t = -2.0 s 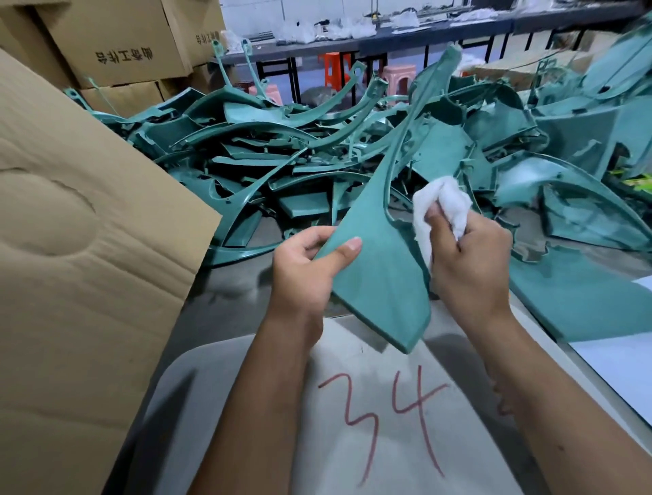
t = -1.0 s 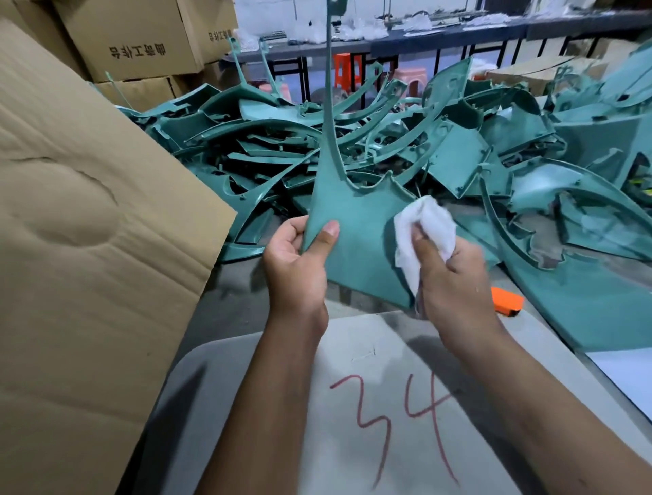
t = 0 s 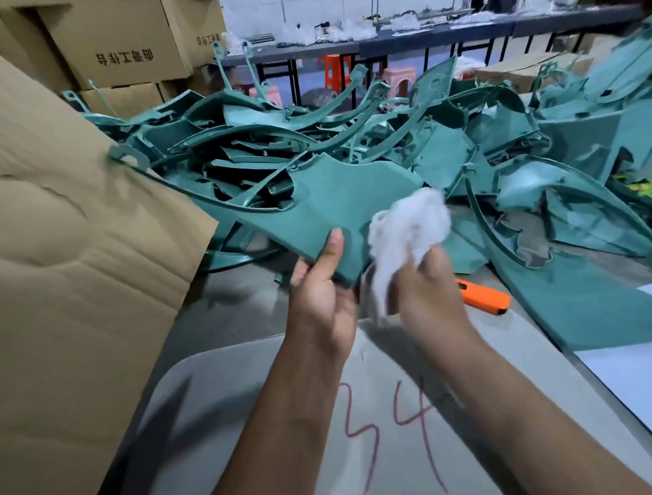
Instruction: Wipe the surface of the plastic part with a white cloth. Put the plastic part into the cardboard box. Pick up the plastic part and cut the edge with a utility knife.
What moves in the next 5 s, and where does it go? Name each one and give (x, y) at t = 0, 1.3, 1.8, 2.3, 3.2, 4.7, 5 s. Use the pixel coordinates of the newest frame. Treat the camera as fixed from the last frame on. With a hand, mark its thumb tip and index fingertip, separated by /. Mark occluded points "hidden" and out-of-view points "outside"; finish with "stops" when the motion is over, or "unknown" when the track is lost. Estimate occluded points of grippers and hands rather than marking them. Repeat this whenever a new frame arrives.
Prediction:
teal plastic panel with curved arm: (336, 204) (257, 104) hidden hidden hidden hidden hidden
white cloth: (405, 235) (358, 375) stops
teal plastic panel with curved arm: (255, 117) hidden hidden hidden (256, 107) (269, 233) (296, 224)
orange utility knife: (477, 295) (477, 295) (477, 295) (477, 295) (477, 295) (419, 222) (381, 247)
left hand: (341, 236)/(336, 223) (212, 78)/(183, 151) unknown
right hand: (399, 242)/(390, 247) (353, 153)/(335, 158) outside (184, 91)/(195, 117) (278, 110)/(295, 100) (428, 216)/(428, 236) (401, 228)/(392, 252)

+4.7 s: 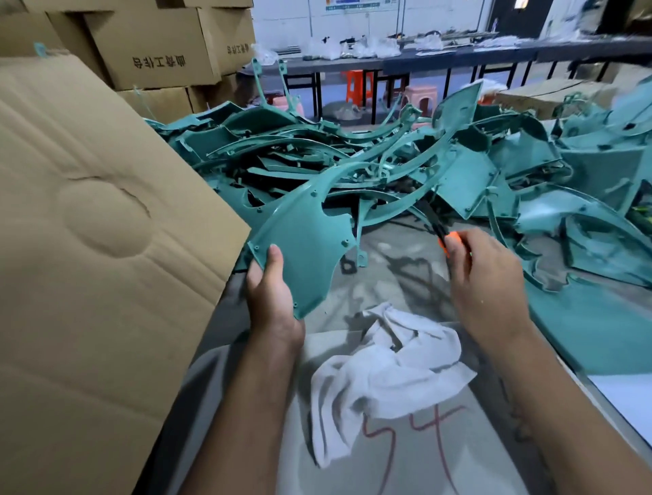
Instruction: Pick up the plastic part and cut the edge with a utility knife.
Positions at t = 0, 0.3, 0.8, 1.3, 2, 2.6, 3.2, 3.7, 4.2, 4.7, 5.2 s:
teal plastic panel with curved arm: (301, 240) (327, 233) (355, 270) (354, 267) (352, 265) (361, 263) (365, 272) (368, 284) (372, 281) (343, 264) (352, 267)
orange utility knife: (448, 241) (416, 261) (405, 271) (417, 262) (413, 262) (420, 260) (426, 254) (423, 258) (433, 254) (448, 245) (471, 237)
left hand: (274, 247)/(274, 238) (299, 241)/(313, 242) (353, 280)/(365, 289) (351, 280)/(359, 286) (352, 283)/(357, 287) (356, 282)/(368, 286) (366, 292)/(386, 283) (373, 277)/(393, 309) (369, 303)/(384, 286) (327, 266)/(320, 230) (334, 271)/(334, 229)
right hand: (453, 235)/(450, 254) (428, 245)/(417, 266) (391, 267)/(401, 283) (403, 254)/(413, 275) (400, 255)/(409, 270) (406, 253)/(411, 268) (412, 250)/(427, 269) (404, 252)/(419, 274) (414, 250)/(437, 272) (437, 243)/(441, 268) (470, 232)/(473, 256)

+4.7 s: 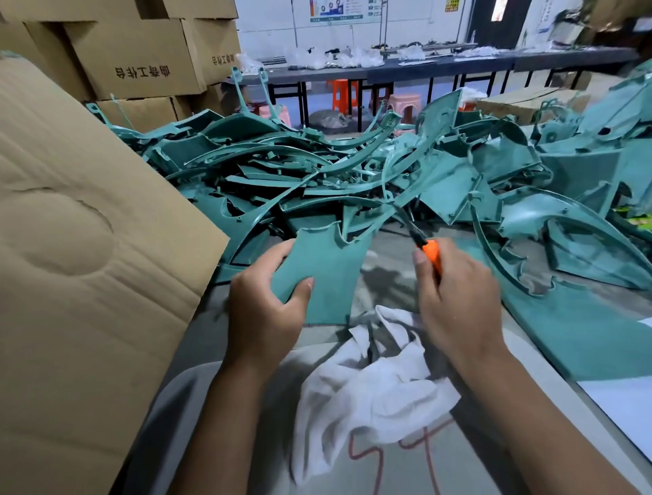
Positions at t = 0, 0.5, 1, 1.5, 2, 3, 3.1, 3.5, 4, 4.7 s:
teal plastic panel with curved arm: (324, 274) (333, 277) (324, 281) (321, 281) (319, 275) (330, 277) (339, 282) (352, 279) (372, 268) (356, 268)
orange utility knife: (430, 251) (452, 242) (462, 245) (431, 249) (497, 235) (455, 248) (445, 253) (409, 275) (422, 260) (412, 263)
left hand: (307, 277)/(300, 239) (314, 282)/(314, 237) (307, 285)/(300, 244) (302, 285)/(303, 246) (300, 280)/(297, 242) (307, 278)/(307, 265) (319, 287)/(325, 282) (344, 290)/(345, 302) (383, 296)/(386, 276) (351, 277)/(366, 267)
right hand: (421, 249)/(425, 275) (453, 237)/(457, 262) (457, 239)/(462, 250) (426, 244)/(427, 255) (494, 231)/(498, 219) (438, 240)/(441, 270) (425, 244)/(428, 276) (376, 280)/(402, 302) (391, 255)/(402, 281) (397, 256)/(421, 292)

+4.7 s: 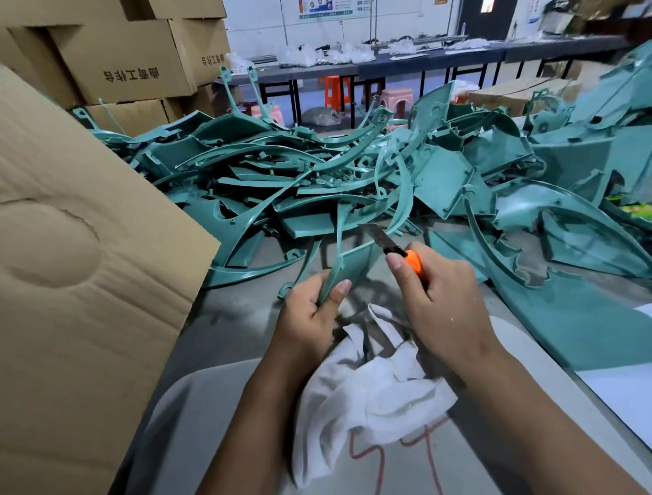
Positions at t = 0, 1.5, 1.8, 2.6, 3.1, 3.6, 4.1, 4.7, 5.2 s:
teal plastic panel with curved arm: (351, 267) (326, 290) (331, 287) (348, 275) (348, 274) (338, 234) (339, 244) (329, 205) (325, 197)
orange utility knife: (407, 260) (487, 234) (452, 243) (386, 264) (426, 266) (417, 263) (452, 246) (387, 272) (383, 275)
left hand: (347, 276)/(361, 266) (301, 305)/(320, 287) (307, 301)/(328, 294) (347, 287)/(355, 299) (345, 292)/(348, 278) (343, 271)/(342, 241) (329, 281)/(321, 258) (296, 214)/(319, 240) (292, 215)/(319, 238)
right hand: (392, 254)/(418, 288) (479, 232)/(484, 248) (443, 240)/(443, 250) (376, 268)/(380, 283) (388, 254)/(400, 254) (379, 265)/(398, 275) (426, 234)/(421, 249) (373, 267)/(385, 285) (367, 270)/(386, 290)

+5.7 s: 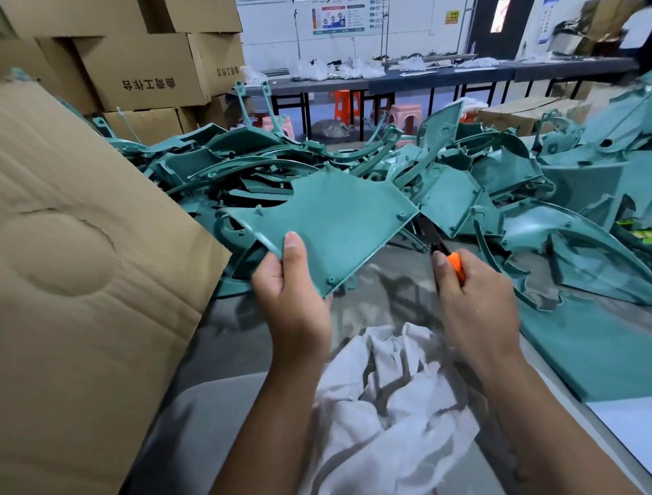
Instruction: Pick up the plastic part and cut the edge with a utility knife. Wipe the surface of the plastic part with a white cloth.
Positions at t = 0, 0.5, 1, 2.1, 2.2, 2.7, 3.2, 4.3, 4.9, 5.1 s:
white cloth: (392, 413) (392, 413) (392, 413) (392, 413) (392, 413) (392, 413) (392, 413) (392, 413) (382, 308) (394, 304)
teal plastic panel with curved arm: (336, 223) (324, 233) (343, 238) (308, 258) (311, 259) (338, 272) (341, 274) (293, 269) (317, 263) (320, 259)
orange utility knife: (452, 263) (377, 306) (470, 262) (406, 311) (406, 310) (447, 282) (437, 287) (501, 348) stops
left hand: (293, 235)/(317, 259) (288, 245)/(308, 275) (303, 252)/(327, 255) (259, 249)/(280, 245) (262, 250)/(283, 246) (285, 251)/(306, 250) (286, 251)/(309, 245) (256, 260)/(268, 258) (289, 260)/(294, 251) (279, 257)/(285, 251)
right hand: (440, 251)/(450, 290) (358, 302)/(376, 319) (454, 249)/(464, 288) (389, 296)/(409, 326) (385, 297)/(407, 324) (429, 264)/(435, 307) (426, 267)/(431, 308) (380, 462)/(335, 372) (378, 297)/(368, 259) (401, 274)/(390, 246)

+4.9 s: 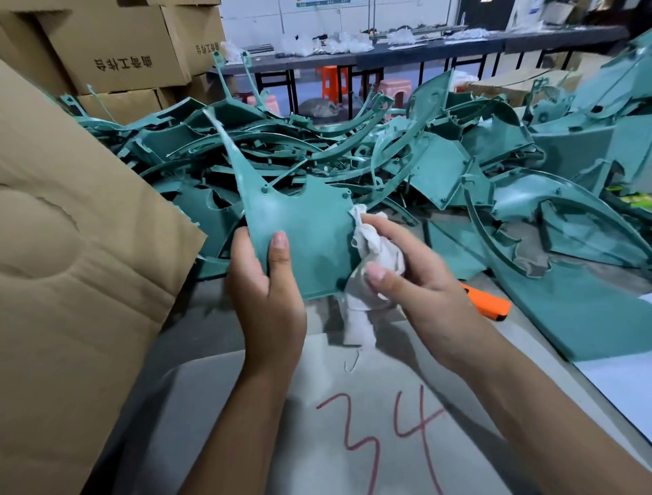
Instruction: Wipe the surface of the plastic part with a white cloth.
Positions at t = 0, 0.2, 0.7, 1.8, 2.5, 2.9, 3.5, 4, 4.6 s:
white cloth: (369, 270) (382, 268) (416, 285) (432, 252) (425, 246) (459, 267) (458, 249) (410, 246) (391, 242)
teal plastic panel with curved arm: (304, 235) (306, 230) (347, 269) (378, 228) (374, 219) (435, 222) (368, 285) (354, 291) (297, 261)
left hand: (274, 233)/(279, 224) (263, 230)/(269, 224) (329, 253)/(336, 245) (373, 275)/(377, 258) (380, 261)/(382, 234) (411, 300)/(409, 270) (340, 273)/(354, 259) (320, 266)/(317, 255) (260, 262)/(264, 252)
right hand: (367, 266)/(357, 229) (390, 243)/(378, 214) (415, 223)/(443, 279) (441, 219)/(439, 250) (424, 220)/(412, 251) (454, 222)/(434, 247) (480, 210)/(455, 246) (391, 247)/(389, 259) (383, 241)/(376, 237)

